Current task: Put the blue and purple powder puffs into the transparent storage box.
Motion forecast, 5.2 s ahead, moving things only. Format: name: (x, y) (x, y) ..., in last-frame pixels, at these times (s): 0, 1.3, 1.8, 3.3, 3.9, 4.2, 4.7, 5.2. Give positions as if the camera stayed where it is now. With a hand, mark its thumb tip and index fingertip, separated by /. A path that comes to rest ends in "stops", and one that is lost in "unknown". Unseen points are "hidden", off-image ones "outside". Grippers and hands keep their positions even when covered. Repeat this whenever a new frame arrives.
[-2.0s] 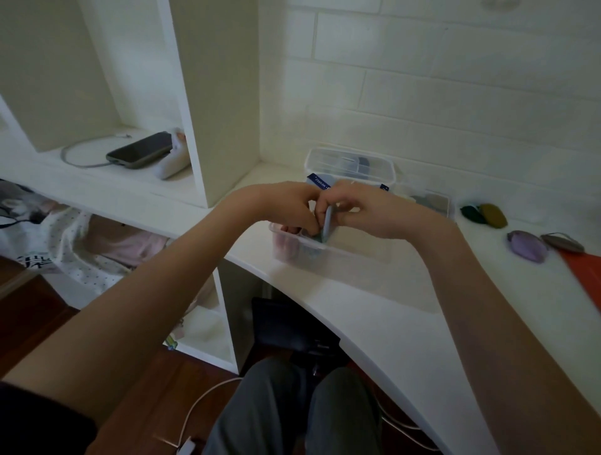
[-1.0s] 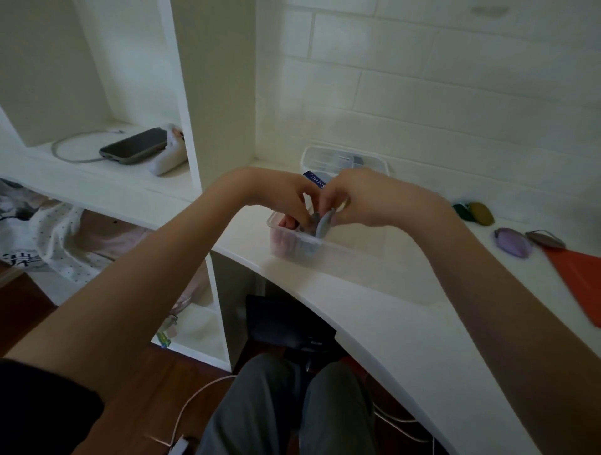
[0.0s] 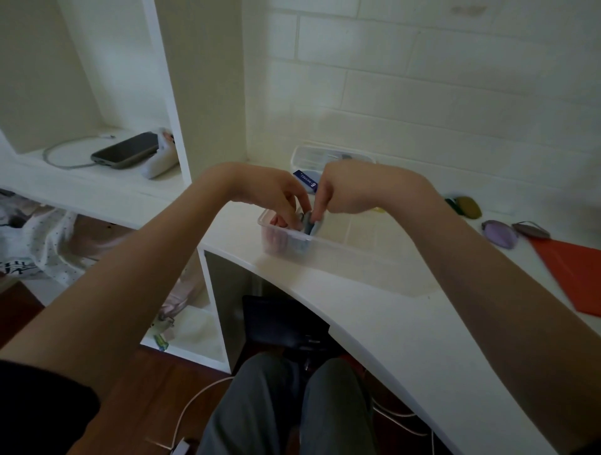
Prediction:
left hand: (301, 227)/(311, 217) (295, 218)/(304, 221) (309, 203)/(318, 209) (293, 239)/(308, 208) stops
right hand: (328, 199)/(306, 214) (307, 213)/(316, 213) (311, 195)/(320, 207) (300, 216)/(299, 212) (305, 210)/(304, 208) (317, 192)/(312, 198) (305, 217)/(305, 213) (304, 225)/(309, 214)

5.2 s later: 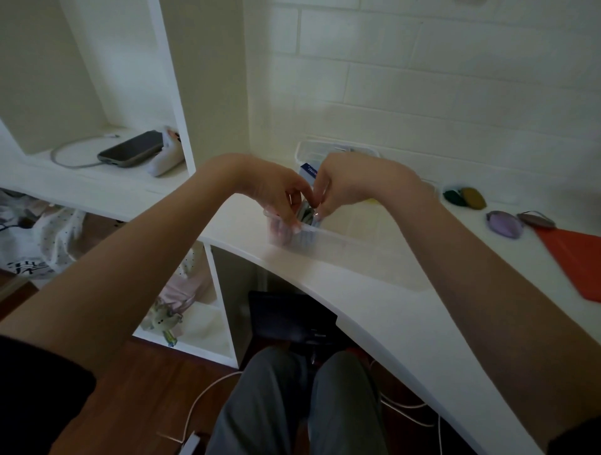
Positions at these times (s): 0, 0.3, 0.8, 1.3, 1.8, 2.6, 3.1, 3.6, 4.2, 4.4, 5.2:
right hand: (310, 218)/(315, 207) (310, 216)/(319, 202) (305, 185)/(324, 199) (288, 191)/(318, 217) (314, 196)/(320, 208) (317, 204)/(315, 197) (299, 205)/(310, 206) (318, 201)/(313, 212) (339, 191)/(310, 203) (343, 193)/(317, 203) (329, 198)/(304, 208)

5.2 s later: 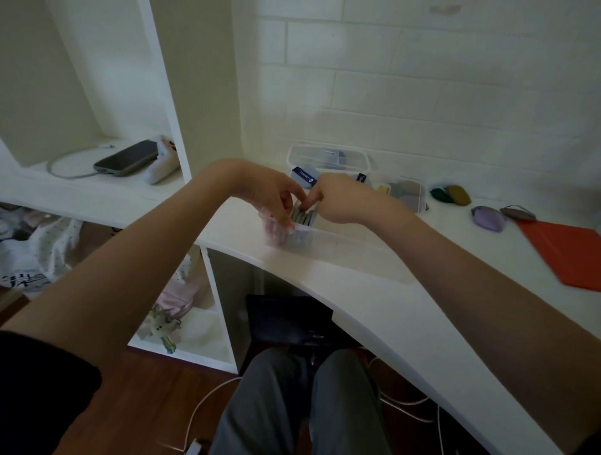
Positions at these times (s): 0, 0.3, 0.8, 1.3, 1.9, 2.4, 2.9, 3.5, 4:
blue puff with navy ribbon: (303, 177) (303, 177) (303, 177) (303, 177) (310, 178) (335, 152) (357, 161) (357, 159) (396, 164)
blue puff with navy ribbon: (361, 179) (361, 179) (361, 179) (361, 179) (359, 182) (344, 171) (354, 168) (350, 167) (389, 169)
left hand: (296, 232)/(309, 205) (297, 232)/(312, 206) (301, 233)/(314, 207) (311, 235)/(315, 208) (310, 182)/(302, 166) (337, 150)/(329, 155) (351, 170)/(350, 158) (343, 171)/(354, 152) (386, 170)/(381, 149)
right hand: (321, 199)/(297, 209) (333, 188)/(306, 199) (325, 190)/(317, 194) (327, 203)/(312, 206) (353, 180)/(355, 168) (348, 163)/(346, 151) (361, 163)/(366, 156) (356, 168)/(352, 154) (432, 156)/(421, 145)

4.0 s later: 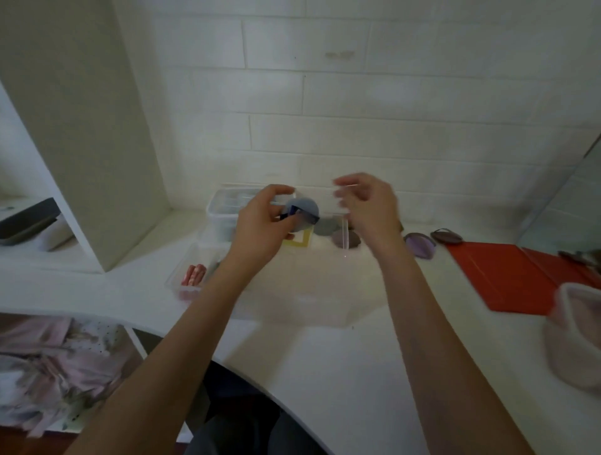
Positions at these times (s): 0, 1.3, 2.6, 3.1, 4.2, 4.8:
blue puff with navy ribbon: (298, 213) (319, 215) (229, 239) (235, 232) (238, 227) (241, 232)
blue puff with navy ribbon: (301, 214) (322, 217) (231, 241) (237, 234) (253, 272) (244, 279)
purple powder puff: (420, 246) (325, 199) (241, 278) stops
left hand: (301, 213)/(293, 193) (314, 198)/(324, 192) (237, 233)/(228, 234) (243, 236)/(228, 235) (226, 226)/(234, 232) (232, 230)/(238, 235)
right hand: (346, 194)/(334, 185) (339, 189)/(329, 175) (239, 274)/(248, 259) (244, 240)/(256, 225) (255, 262)/(247, 260) (247, 274)/(246, 267)

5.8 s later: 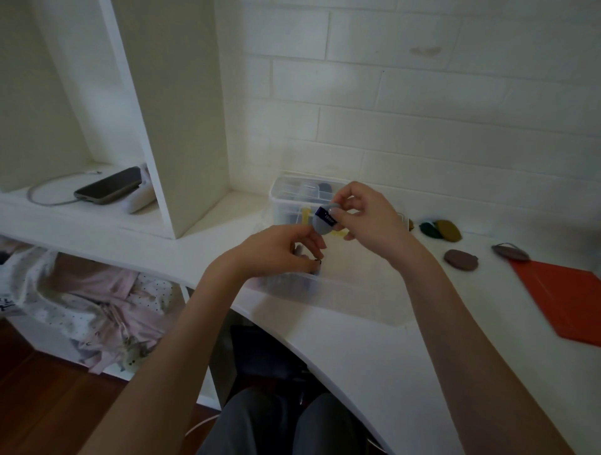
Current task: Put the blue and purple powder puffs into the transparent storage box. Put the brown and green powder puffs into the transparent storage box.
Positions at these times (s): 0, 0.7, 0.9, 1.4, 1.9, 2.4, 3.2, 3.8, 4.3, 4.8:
blue puff with navy ribbon: (326, 219) (321, 243) (317, 249) (316, 264) (316, 268) (321, 263) stops
left hand: (320, 266)/(326, 249) (312, 267)/(316, 248) (313, 266)/(322, 246) (310, 263)/(323, 246) (298, 249)/(313, 226) (294, 250)/(313, 230) (292, 246)/(312, 229) (302, 243)/(316, 230) (412, 218)/(415, 209) (455, 255)/(436, 235)
right hand: (328, 207)/(334, 205) (321, 238)/(315, 236) (316, 243)/(309, 241) (309, 264)/(305, 269) (301, 259)/(311, 256) (308, 250)/(311, 250) (301, 259)/(308, 258) (300, 255)/(302, 254) (438, 210)/(427, 212) (453, 250)/(447, 249)

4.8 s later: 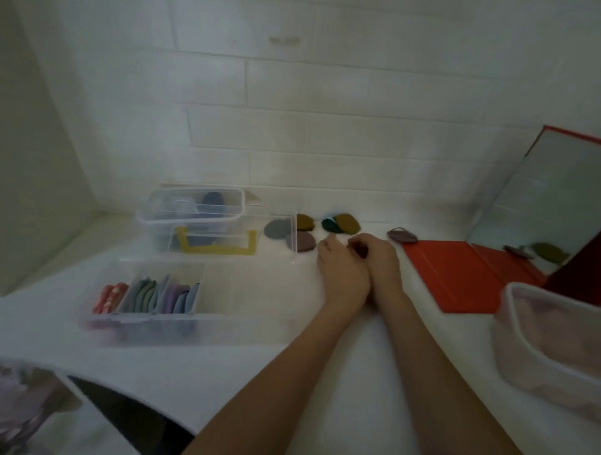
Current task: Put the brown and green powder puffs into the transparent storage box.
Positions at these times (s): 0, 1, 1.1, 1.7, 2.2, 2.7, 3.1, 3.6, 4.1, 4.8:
brown powder puff: (402, 235) (371, 225) (354, 223) (348, 224) (359, 226) (307, 212) (214, 238) (227, 240) (244, 282) (238, 293)
brown powder puff: (359, 250) (332, 231) (324, 225) (338, 234) (346, 235) (286, 216) (168, 249) (175, 255) (192, 244) (206, 257)
brown powder puff: (301, 241) hidden hidden (332, 237) (337, 241) (283, 211) (179, 231) (186, 242) (187, 237) (197, 246)
long transparent compartment storage box: (199, 305) (199, 305) (199, 305) (199, 305) (199, 305) (199, 305) (203, 304) (232, 303) stops
left hand: (350, 251)/(332, 232) (336, 232)/(332, 233) (337, 226)/(330, 231) (332, 231)/(323, 218) (334, 217)/(346, 211) (304, 214)/(305, 192) (219, 229)/(224, 214) (211, 231)/(228, 219) (205, 234)/(205, 220) (221, 243)/(218, 237)
right hand: (350, 245)/(346, 243) (385, 216)/(378, 211) (366, 214)/(364, 208) (353, 220)/(348, 208) (360, 219)/(362, 205) (333, 222)/(309, 220) (242, 243)/(260, 287) (236, 238)/(239, 228) (244, 277)/(235, 274) (229, 243)/(239, 237)

